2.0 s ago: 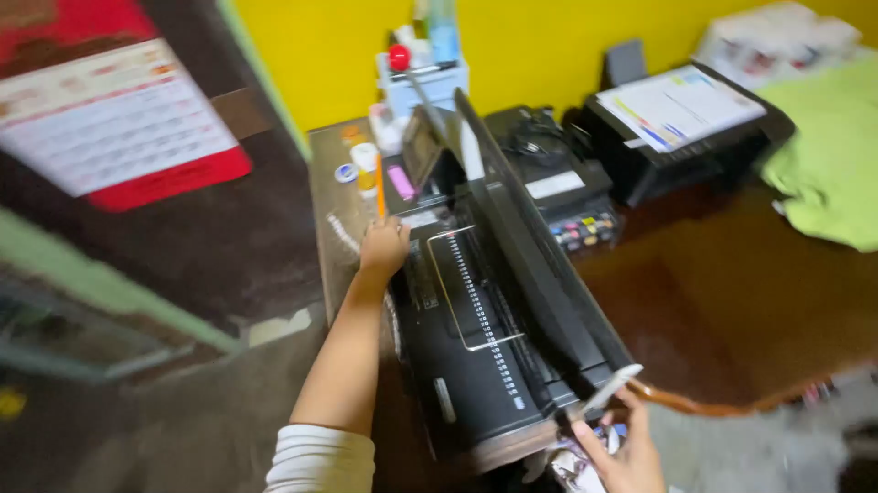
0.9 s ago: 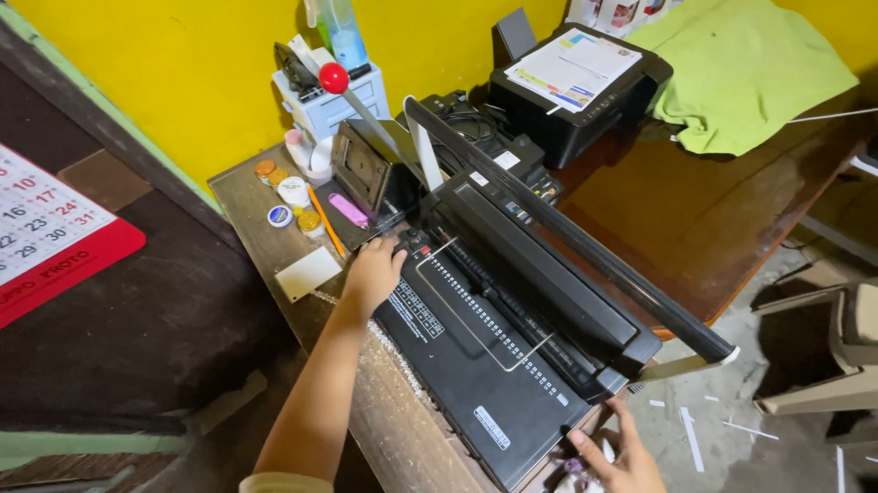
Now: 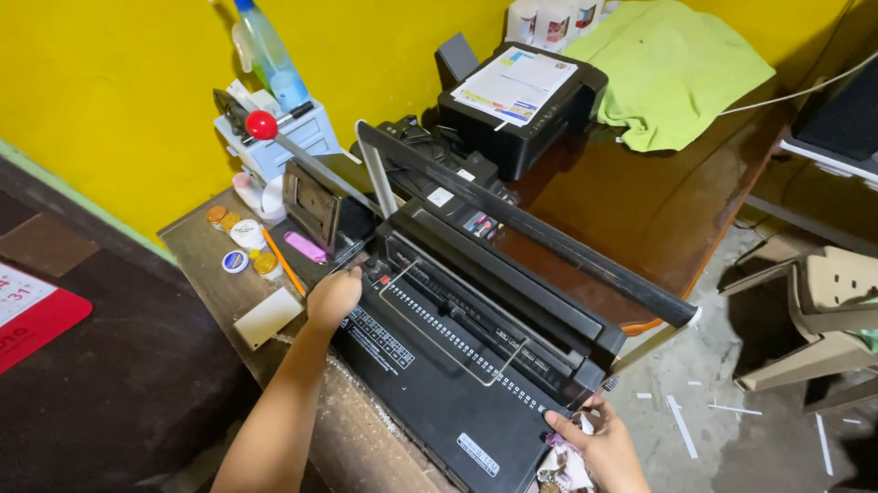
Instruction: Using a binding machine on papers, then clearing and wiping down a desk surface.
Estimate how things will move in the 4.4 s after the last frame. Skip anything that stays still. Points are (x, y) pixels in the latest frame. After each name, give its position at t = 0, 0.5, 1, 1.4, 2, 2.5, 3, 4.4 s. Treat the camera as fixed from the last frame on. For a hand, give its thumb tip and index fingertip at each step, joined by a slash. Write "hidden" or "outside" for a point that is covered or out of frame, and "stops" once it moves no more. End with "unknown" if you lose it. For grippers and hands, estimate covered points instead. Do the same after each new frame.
black comb binding machine: (466, 349) (498, 363) (714, 344) (851, 284) (740, 196) (708, 167) (702, 147) (717, 140)
white and purple rag: (565, 463) (630, 455) (837, 388) outside (816, 216) (744, 183) (723, 159) hidden
left hand: (352, 265)/(351, 285) (353, 316)/(359, 310) (499, 319)/(497, 339) (643, 270)/(639, 297) (618, 239)/(618, 264) (626, 221)/(634, 247) (619, 226)/(620, 242) (616, 242)/(608, 240)
right hand: (551, 412)/(578, 409) (611, 417)/(615, 386) (805, 359)/(781, 328) outside (790, 199)/(776, 192) (721, 174)/(705, 174) (698, 156)/(687, 159) unknown

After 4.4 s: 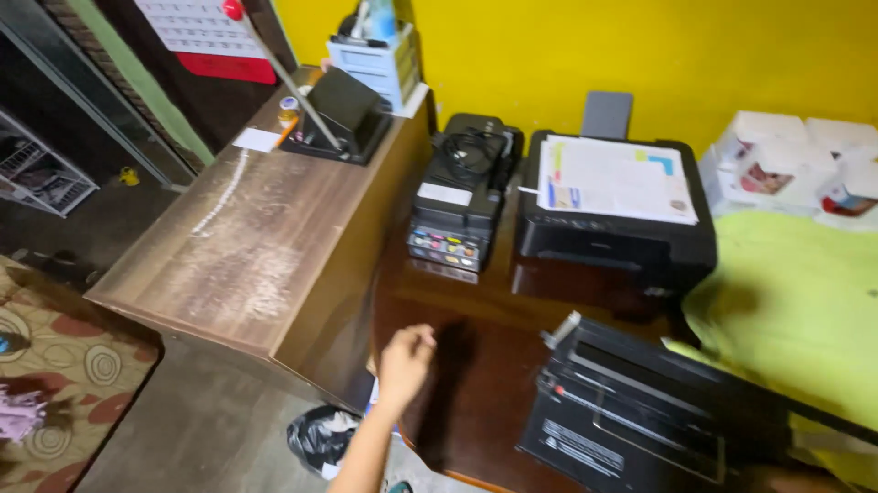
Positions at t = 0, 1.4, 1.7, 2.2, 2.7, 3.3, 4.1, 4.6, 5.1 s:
black die cutter with red-knobbed lever: (336, 116) (327, 129) (317, 160) (301, 167) (316, 177) (326, 196) (429, 315) (441, 342) (452, 348)
pink utility cutter: (292, 126) (292, 126) (292, 126) (262, 204) (221, 223) stops
white and purple rag: hidden (323, 173) (319, 207) (305, 211) (296, 205) (333, 225) (440, 366) (474, 368) (487, 370)
left hand: (427, 340)/(430, 333) (267, 201)/(268, 198) (278, 201)/(259, 189) (238, 213)/(241, 209) (281, 161)/(278, 160) (295, 165)/(295, 181) (395, 274)/(387, 288) (399, 315)/(399, 328) (417, 340)/(414, 344)

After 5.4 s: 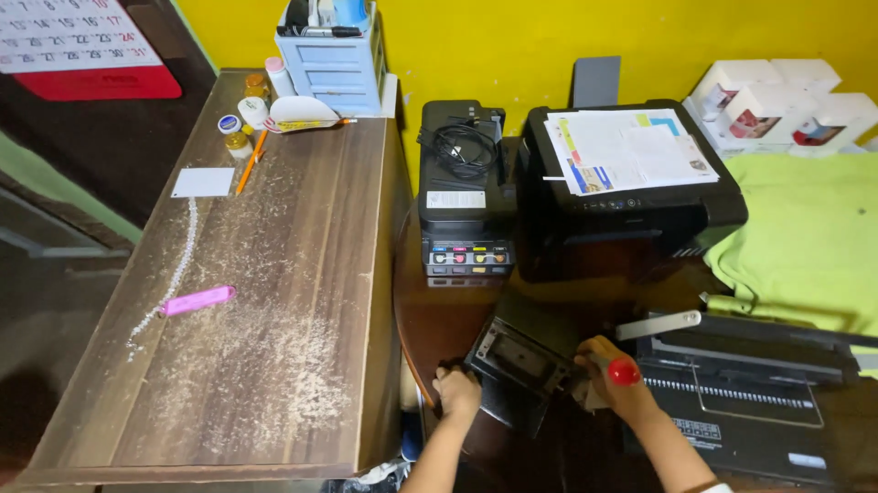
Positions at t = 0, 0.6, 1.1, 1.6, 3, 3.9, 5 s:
small white card: (203, 182) (203, 182) (203, 182) (203, 182) (215, 199) (195, 84) (179, 11)
pink utility cutter: (198, 300) (198, 300) (229, 292) (191, 245) (207, 168) (153, 86) (140, 27)
white beaded cord: (174, 279) (174, 279) (174, 279) (159, 222) (145, 211) (108, 103) (96, 40)
white and purple rag: (590, 388) (564, 464) outside outside (100, 227) (73, 162) (73, 162)
left hand: (469, 371)/(462, 375) (450, 375)/(450, 375) (220, 300)/(216, 286) (211, 268)/(186, 256) (188, 208)/(215, 173) (166, 77)/(205, 91) (160, 4)/(182, 10)
right hand: (574, 359)/(578, 356) (606, 390)/(622, 386) (366, 371)/(381, 353) (184, 430)/(188, 400) (268, 302)/(305, 285) (321, 261)/(335, 254) (292, 219)/(304, 215)

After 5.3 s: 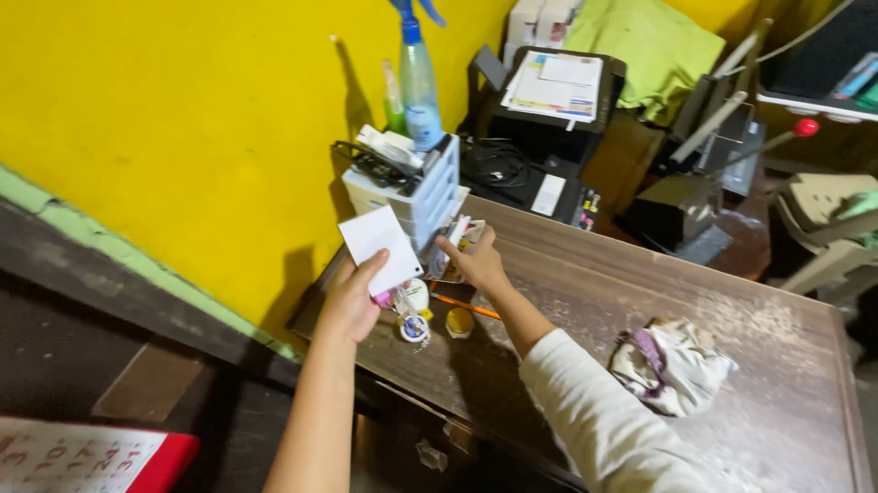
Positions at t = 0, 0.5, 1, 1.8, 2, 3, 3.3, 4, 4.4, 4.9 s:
small white card: (380, 249) (331, 259) (307, 270) (296, 254) (327, 249) (311, 263) (379, 261) (371, 293) (529, 309) outside
pink utility cutter: (381, 296) (339, 306) (320, 319) (296, 303) (313, 286) (297, 296) (351, 276) (333, 295) (472, 308) outside
white beaded cord: (413, 318) (357, 338) (345, 341) (321, 325) (349, 326) (344, 331) (375, 334) (373, 388) (515, 402) outside
printed paper cutout: (460, 248) (465, 136) (376, 125) (354, 210) (359, 252) (348, 264) (417, 270) (508, 299) stops
orange pencil: (466, 307) (466, 307) (466, 307) (466, 307) (479, 302) (522, 285) (496, 277) (576, 294) (593, 337) outside
orange pencil: hidden (361, 248) (361, 248) (361, 248) (361, 248) (504, 283) (478, 279) (575, 307) (629, 372) outside
left hand: (393, 246)/(391, 239) (340, 256)/(343, 257) (315, 267)/(321, 268) (305, 247)/(313, 256) (337, 249)/(334, 262) (320, 262)/(318, 269) (388, 259)/(381, 270) (383, 291)/(381, 287) (533, 292)/(525, 296) outside
right hand: (441, 242)/(484, 231) (483, 150)/(494, 139) (405, 128)/(398, 126) (356, 219)/(364, 165) (355, 258)/(344, 202) (488, 293)/(498, 282) (446, 242)/(456, 261) (542, 266)/(556, 269) (582, 345)/(572, 347) outside

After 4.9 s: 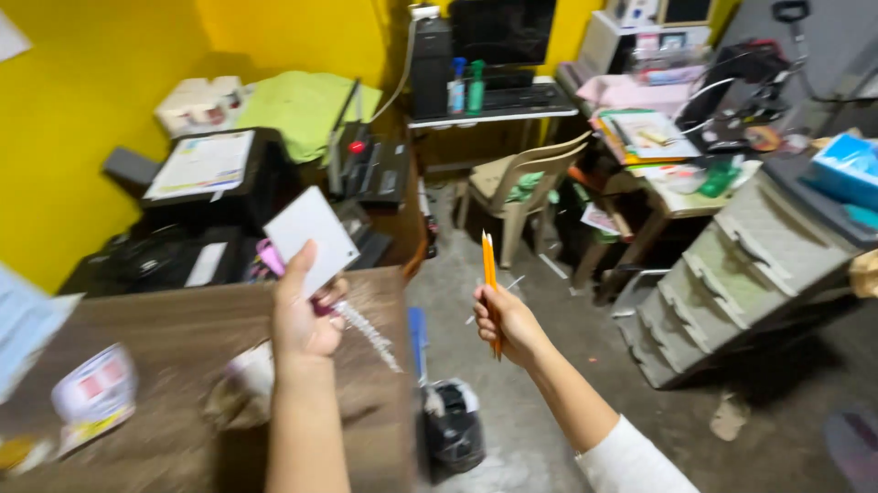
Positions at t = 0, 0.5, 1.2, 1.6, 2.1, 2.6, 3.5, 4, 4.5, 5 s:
small white card: (311, 240) (476, 184) (456, 180) (445, 153) (440, 149) (441, 142) (438, 141) (437, 141) (433, 145) (429, 143)
pink utility cutter: (279, 268) (458, 195) (441, 183) (435, 157) (431, 153) (432, 145) (429, 145) (427, 145) (423, 150) (423, 152)
white beaded cord: (368, 333) (491, 230) hidden hidden hidden hidden hidden hidden hidden hidden
orange pencil: (491, 294) (529, 229) (474, 166) (455, 153) (458, 165) (445, 147) (438, 145) (438, 136) hidden hidden
orange pencil: (494, 294) (537, 205) (476, 145) (454, 132) (455, 136) (444, 119) (438, 116) (437, 107) hidden hidden
left hand: (309, 243)/(320, 259) (480, 184)/(474, 188) (459, 174)/(453, 183) (446, 147)/(445, 156) (441, 142)/(440, 153) (442, 135)/(441, 146) (438, 134)/(438, 147) (437, 134)/(437, 146) (433, 139)/(434, 149) (431, 140)/(429, 145)
right hand: (483, 284)/(473, 293) (525, 224)/(518, 228) (467, 165)/(463, 162) (446, 153)/(445, 148) (449, 161)/(450, 160) (441, 145)/(439, 146) (438, 144)/(439, 138) (438, 145)/(437, 140) (450, 140)/(449, 142) (436, 193)/(425, 196)

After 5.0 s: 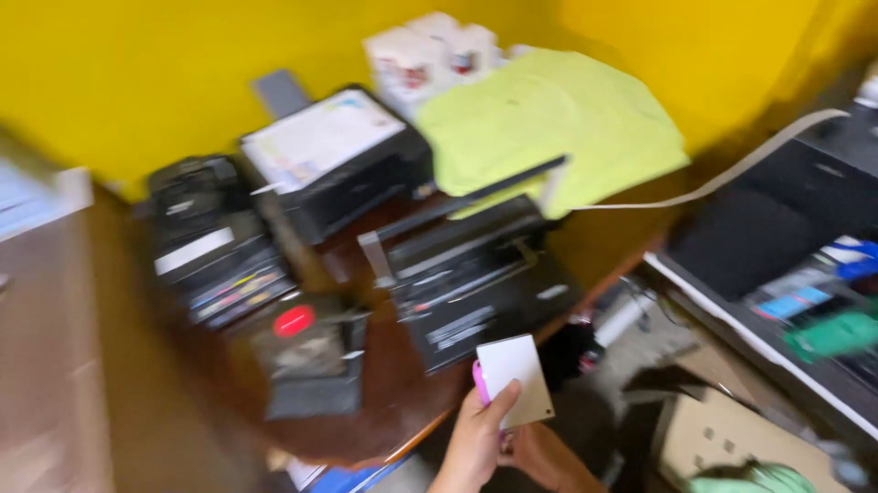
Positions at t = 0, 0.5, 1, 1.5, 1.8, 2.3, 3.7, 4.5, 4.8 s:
small white card: (514, 381) outside outside outside outside outside outside stops
pink utility cutter: (481, 385) outside outside outside outside outside outside stops
printed paper cutout: hidden outside outside outside (62, 298) (54, 222) outside (5, 201) (24, 204)
left hand: (513, 385)/(519, 378) outside outside outside outside outside outside outside outside
right hand: (501, 416)/(494, 393) outside outside outside/(15, 294) (54, 287)/(57, 288) (25, 231)/(58, 205) outside outside outside/(17, 202)

